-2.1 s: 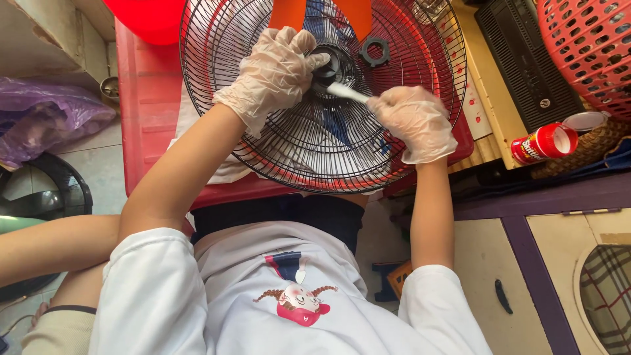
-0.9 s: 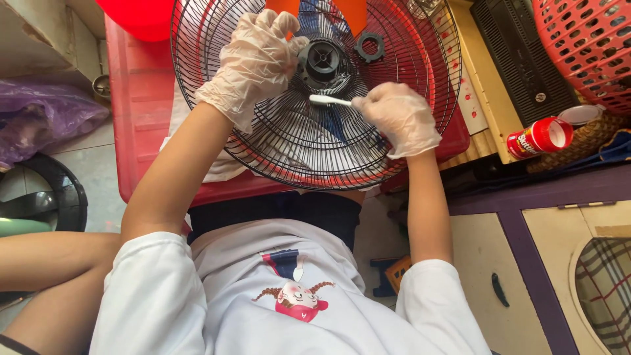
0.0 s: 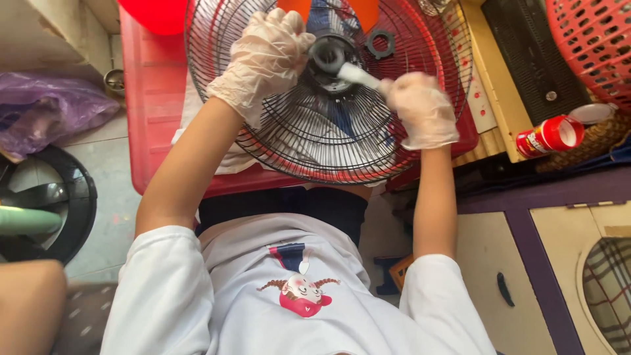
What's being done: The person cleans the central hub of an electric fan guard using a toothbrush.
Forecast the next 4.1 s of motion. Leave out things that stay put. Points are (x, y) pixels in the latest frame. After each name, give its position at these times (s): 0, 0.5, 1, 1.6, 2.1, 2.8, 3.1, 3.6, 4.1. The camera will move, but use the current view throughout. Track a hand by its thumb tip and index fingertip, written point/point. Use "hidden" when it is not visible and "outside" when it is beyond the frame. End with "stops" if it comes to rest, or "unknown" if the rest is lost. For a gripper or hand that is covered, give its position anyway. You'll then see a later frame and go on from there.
white toothbrush: (370, 81) (350, 92) (368, 79) (359, 84) (358, 87) (348, 99) (347, 101) (341, 109) (332, 124)
left hand: (299, 57)/(302, 42) (301, 72)/(318, 51) (301, 68)/(316, 55) (300, 70)/(311, 60) (295, 67)/(314, 60) stops
right hand: (379, 90)/(386, 108) (369, 89)/(376, 102) (380, 86)/(385, 99) (374, 93)/(382, 104) (359, 91)/(391, 113) (362, 105)/(371, 112) (360, 105)/(371, 115) (353, 113)/(366, 121) (348, 112)/(355, 118)

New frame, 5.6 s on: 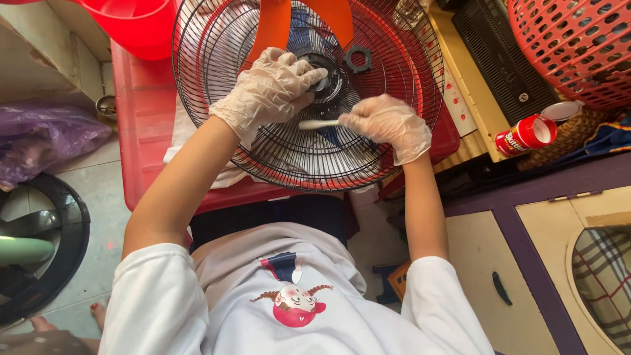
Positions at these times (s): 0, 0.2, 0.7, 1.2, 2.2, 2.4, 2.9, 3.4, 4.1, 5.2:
white toothbrush: (330, 123) (335, 110) (337, 114) (336, 113) (339, 112) (343, 97) (336, 111) (334, 124) (348, 111) (343, 98)
black fan blade cap: (318, 79) (317, 76) (317, 74) (320, 75) (307, 94) (300, 104) (308, 118) (314, 113) (311, 103) (310, 100)
left hand: (306, 98)/(318, 72) (300, 99)/(313, 72) (301, 97)/(301, 81) (308, 93)/(319, 70) (299, 77)/(305, 70) (289, 112)/(307, 78) (295, 132)/(317, 108) (297, 129)/(323, 97) (303, 121)/(300, 89) (305, 114)/(304, 81)
right hand: (343, 118)/(355, 123) (348, 111)/(359, 119) (353, 113)/(357, 117) (353, 111)/(358, 115) (357, 109)/(363, 118) (356, 99)/(361, 108) (350, 111)/(354, 115) (350, 120)/(357, 125) (362, 103)/(373, 109) (359, 96)/(373, 114)

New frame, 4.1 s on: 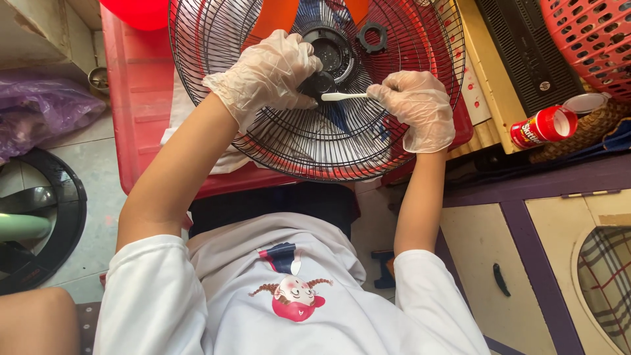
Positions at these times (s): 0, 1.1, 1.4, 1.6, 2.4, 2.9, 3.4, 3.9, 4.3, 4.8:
white toothbrush: (355, 96) (350, 82) (349, 75) (351, 61) (361, 60) (359, 63) (369, 57) (377, 55) (376, 50) (358, 66)
black fan blade cap: (315, 86) (314, 83) (320, 78) (323, 60) (333, 60) (330, 52) (335, 42) (338, 28) (341, 35) (342, 31)
left hand: (306, 104)/(305, 71) (309, 97)/(309, 62) (318, 85)/(308, 49) (325, 66)/(322, 11) (336, 59)/(340, 14) (322, 63)/(344, 6) (327, 52)/(333, 32) (326, 37)/(325, 15) (327, 44)/(331, 25) (328, 43)/(323, 25)
right hand: (370, 88)/(380, 95) (368, 80)/(380, 100) (365, 73)/(379, 95) (369, 64)/(381, 87) (377, 65)/(376, 76) (377, 66)/(376, 77) (385, 60)/(386, 72) (395, 54)/(395, 76) (395, 56)/(394, 74) (377, 64)/(389, 88)

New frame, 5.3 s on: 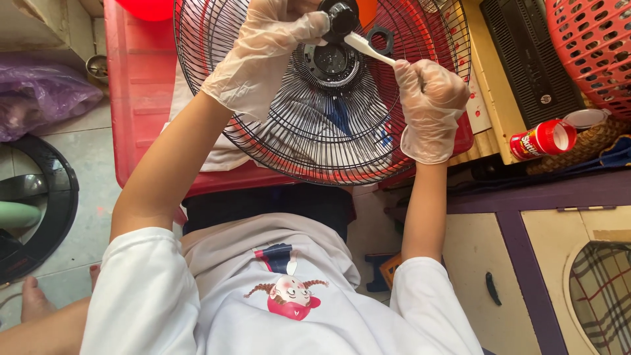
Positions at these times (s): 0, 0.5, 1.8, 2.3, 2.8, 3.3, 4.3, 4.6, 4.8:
white toothbrush: (379, 56) (362, 75) (375, 49) (351, 81) (345, 90) (359, 101) (355, 108) stops
black fan blade cap: (338, 20) (334, 54) (297, 77) (295, 93) (299, 104) (298, 107) (299, 106) stops
left hand: (324, 25)/(323, 5) (326, 37)/(328, 34) (294, 47)/(293, 52) (274, 112)/(308, 72) (287, 124)/(307, 91) (288, 125)/(307, 89) (289, 126)/(306, 87) (283, 124)/(318, 99) (283, 123)/(317, 93)
right hand: (397, 56)/(410, 84) (376, 66)/(403, 90) (394, 59)/(408, 82) (362, 77)/(385, 98) (360, 84)/(381, 99) (372, 99)/(383, 103) (370, 102)/(376, 109) stops

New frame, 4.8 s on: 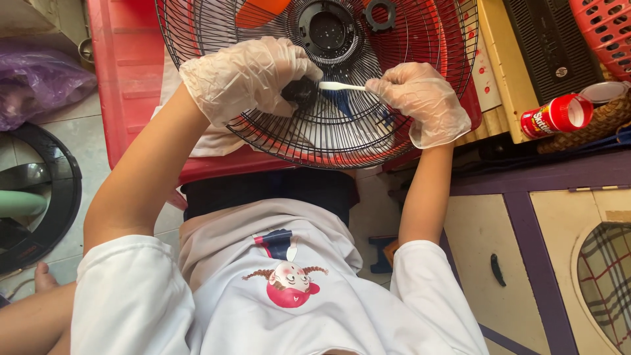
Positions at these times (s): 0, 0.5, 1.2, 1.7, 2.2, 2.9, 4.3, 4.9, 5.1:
white toothbrush: (353, 87) (354, 82) (353, 81) (351, 77) (351, 68) (348, 72) (332, 87) stops
black fan blade cap: (300, 93) (292, 83) (296, 78) (297, 70) (303, 77) (299, 80) (288, 87) stops
left hand: (279, 108)/(314, 76) (279, 100)/(310, 38) (289, 93)/(303, 47) (294, 77)/(299, 43) (294, 76)/(298, 48) (292, 61)/(298, 52) (289, 51)/(284, 57) (299, 49)/(289, 60) (300, 46)/(287, 59)
right hand: (370, 82)/(377, 89) (370, 78)/(381, 92) (368, 78)/(377, 90) (371, 74)/(375, 86) (372, 67)/(377, 81) (370, 69)/(376, 78) (354, 82)/(364, 85) (348, 79)/(366, 85) (351, 77)/(369, 82)

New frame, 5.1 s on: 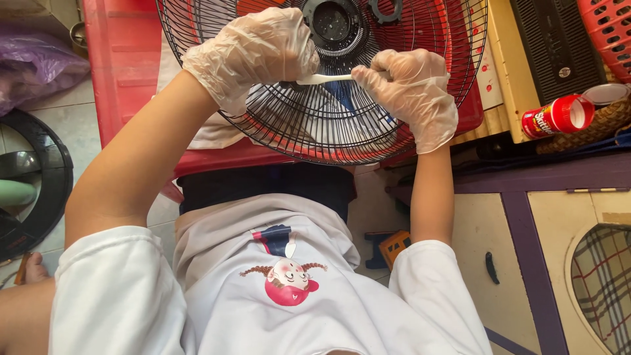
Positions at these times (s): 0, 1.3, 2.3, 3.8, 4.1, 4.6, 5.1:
white toothbrush: (335, 78) (341, 65) (353, 45) (348, 65) (347, 66) (349, 63) (354, 52)
black fan blade cap: (289, 81) (301, 67) (310, 48) (305, 71) (317, 75) (317, 74) (320, 59)
left hand: (304, 36)/(291, 49) (293, 5)/(282, 24) (306, 11)/(284, 20) (282, 59)/(283, 59) (299, 88)/(286, 61) (306, 73)/(286, 59) (293, 40)/(286, 43)
right hand: (356, 70)/(375, 75) (356, 57)/(385, 75) (369, 42)/(390, 72) (362, 60)/(386, 84) (364, 60)/(386, 84) (368, 58)/(384, 79) (375, 52)/(387, 78)

